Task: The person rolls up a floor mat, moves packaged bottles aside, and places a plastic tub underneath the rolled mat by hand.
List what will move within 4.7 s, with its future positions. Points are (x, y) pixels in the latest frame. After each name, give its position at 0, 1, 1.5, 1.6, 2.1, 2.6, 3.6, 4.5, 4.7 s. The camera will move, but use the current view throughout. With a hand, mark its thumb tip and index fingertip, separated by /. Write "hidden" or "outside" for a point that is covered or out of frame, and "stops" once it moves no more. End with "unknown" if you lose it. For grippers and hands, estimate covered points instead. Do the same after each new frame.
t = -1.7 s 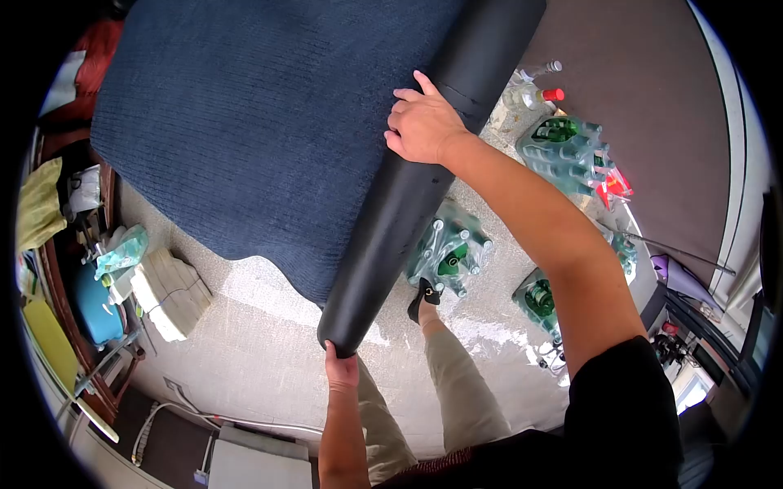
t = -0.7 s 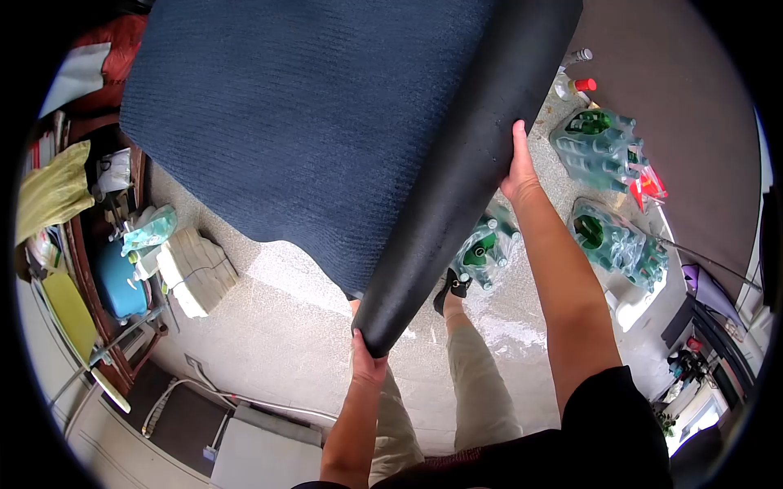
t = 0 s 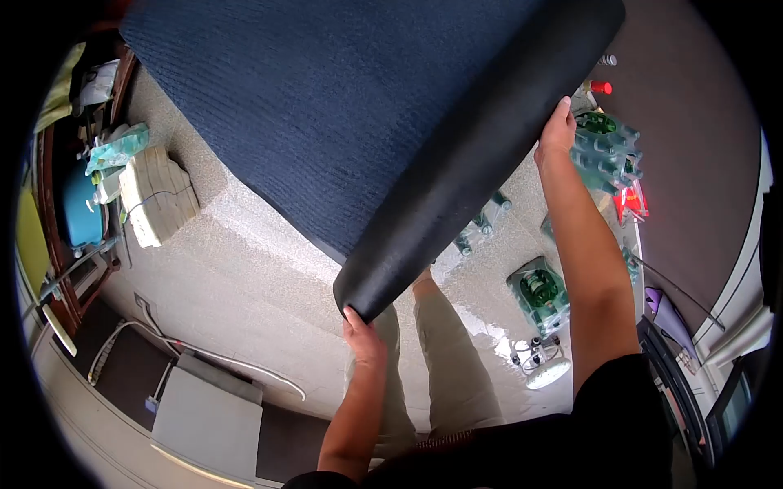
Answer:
blue ribbed floor mat with black backing: (361, 116) (390, 103) (410, 84) (410, 88) (416, 105) (420, 120) (426, 118) (390, 80) (433, 82)
left hand: (343, 308)/(356, 299) (363, 299)/(376, 296) (370, 300)/(375, 293) (375, 299)/(372, 295) (356, 283)/(371, 282) (353, 282)/(365, 281) (355, 281)/(362, 278) (345, 271)/(348, 283) (340, 275)/(348, 282)
right hand: (569, 98)/(559, 104) (489, 125)/(499, 104) (542, 96)/(588, 104) (543, 102)/(587, 107) (548, 112)/(590, 108) (541, 128)/(527, 83) (507, 73)/(517, 62) (652, 87)/(657, 75) (599, 5)/(603, 4)

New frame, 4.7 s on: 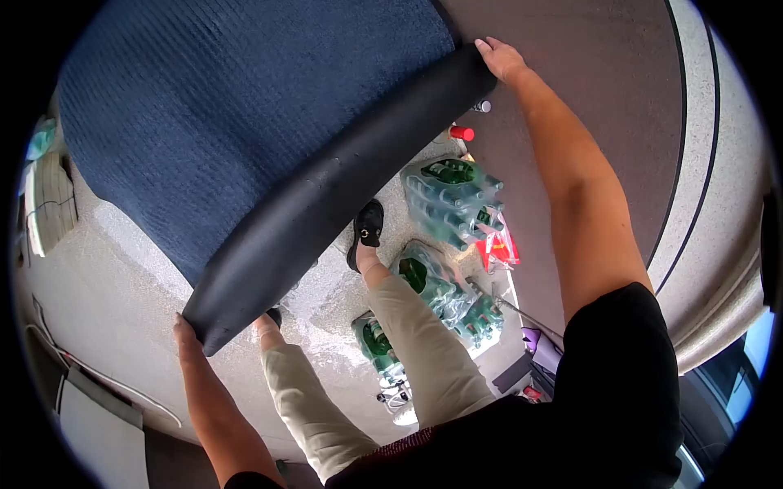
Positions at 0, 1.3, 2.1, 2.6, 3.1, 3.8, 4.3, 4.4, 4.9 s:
blue ribbed floor mat with black backing: (251, 128) (285, 148) (309, 164) (308, 172) (320, 193) (313, 201) (288, 245) (289, 230) (309, 251)
left hand: (176, 309)/(187, 317) (200, 363)/(205, 355) (225, 363)/(229, 362) (222, 360)/(228, 358) (228, 374)/(236, 369) (248, 400)/(253, 394) (252, 397)/(256, 391) (255, 401)/(258, 392) (255, 409)/(280, 397)
right hand: (477, 42)/(488, 42) (558, 127)/(562, 145) (526, 163)/(519, 167) (494, 121)/(511, 125) (545, 191)/(543, 195) (536, 207)/(538, 207) (423, 282)/(427, 265) (353, 302)/(358, 283) (335, 334)/(355, 313)

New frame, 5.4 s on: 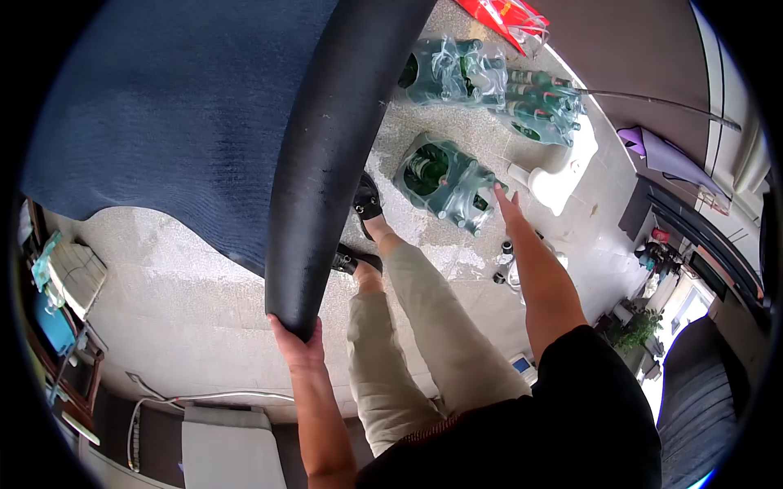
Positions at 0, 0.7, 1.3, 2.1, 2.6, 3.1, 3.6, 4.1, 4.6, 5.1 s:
blue ribbed floor mat with black backing: (202, 128) (236, 106) (239, 97) (240, 102) (234, 109) (276, 85) (291, 141) (319, 122) (333, 104) (352, 78)
shrink-wrapped pack of green bottles: (447, 71) (447, 71) (465, 76) (463, 70) (487, 57) (529, 73) stops
left hand: (268, 316)/(283, 305) (288, 320)/(300, 308) (293, 320)/(304, 309) (296, 315)/(306, 303) (324, 323)/(321, 309) (339, 320)/(341, 300) (347, 327)/(354, 303) (397, 290)/(401, 289) (386, 279)/(376, 273) (376, 286)/(364, 284)
right hand: (495, 187)/(520, 192) (440, 112)/(461, 81) (454, 91)/(461, 69) (508, 51)/(504, 53) (506, 40)/(512, 23) (322, 136)/(339, 112) (405, 138)/(422, 131) (474, 87)/(487, 83) (503, 63)/(464, 64) (523, 85)/(485, 79)

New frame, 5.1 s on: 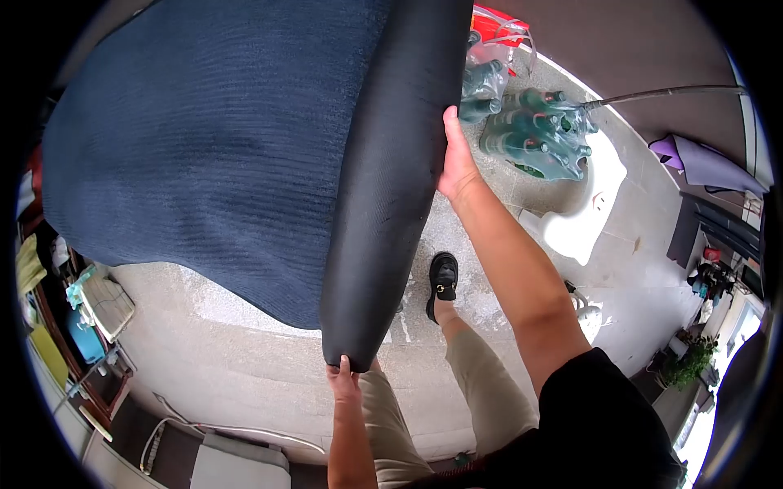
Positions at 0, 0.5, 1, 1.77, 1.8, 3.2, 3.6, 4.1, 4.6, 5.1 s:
blue ribbed floor mat with black backing: (263, 153) (254, 155) (253, 158) (302, 152) (301, 150) (287, 153) (281, 158) (296, 163) (294, 169) (250, 156)
left hand: (345, 358)/(337, 353) (315, 288)/(306, 263) (406, 212)/(365, 211) (486, 258)/(485, 223) (485, 258)/(482, 222) (447, 261)/(421, 245) (442, 262)/(415, 245) (458, 284)/(436, 260) (461, 278)/(425, 255) (387, 252)/(384, 248)
right hand: (452, 104)/(414, 111) (456, 108)/(414, 113) (470, 119)/(427, 119) (525, 179)/(484, 174) (525, 179)/(483, 174) (530, 225)/(533, 210) (484, 232)/(470, 212) (500, 226)/(465, 229) (509, 237)/(475, 241) (434, 304)/(468, 256)

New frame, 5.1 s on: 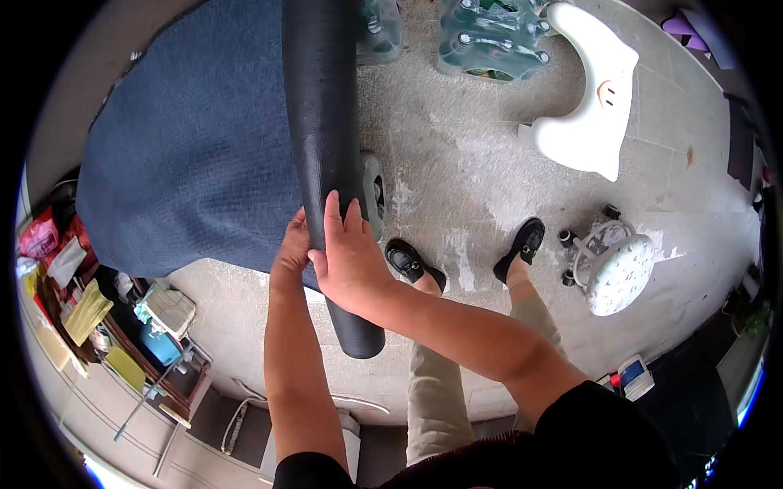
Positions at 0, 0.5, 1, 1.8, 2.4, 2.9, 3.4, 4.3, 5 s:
blue ribbed floor mat with black backing: (226, 159) (200, 165) (174, 210) (196, 121) stops
left hand: (315, 207)/(325, 203) (293, 198)/(265, 201) (330, 360)/(310, 346) (475, 452)/(477, 444) (442, 481)/(441, 471) outside/(337, 488) outside outside/(290, 482) (159, 426)/(161, 418)
right hand: (319, 251)/(342, 193) (311, 242)/(300, 210) (576, 272)/(576, 269) (611, 376)/(604, 340) (633, 411)/(631, 390) (542, 488)/(542, 479) (439, 476)/(450, 465) (155, 391)/(156, 378) (146, 413)/(148, 406)

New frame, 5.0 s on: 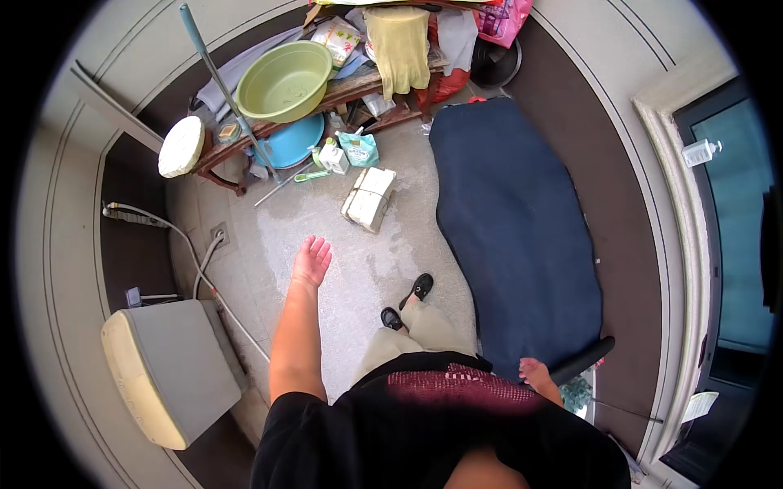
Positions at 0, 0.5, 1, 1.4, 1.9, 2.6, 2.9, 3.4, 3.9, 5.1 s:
yellow plastic tub: outside outside outside outside outside outside outside outside (464, 269) (504, 488)
left hand: (308, 238)/(314, 236) (253, 297)/(260, 301) (211, 182)/(216, 186) (262, 148)/(263, 152) (293, 95)/(297, 97) (272, 146)/(275, 150) (269, 138)/(271, 143) (270, 132)/(272, 137) (282, 137)/(282, 139) (547, 386)/(545, 382)
right hand: (521, 365)/(519, 362) (520, 279)/(519, 279) (422, 264)/(427, 263) (405, 297)/(416, 297) (379, 14)/(381, 10) outside outside outside (503, 270)/(501, 290) (490, 488)/outside

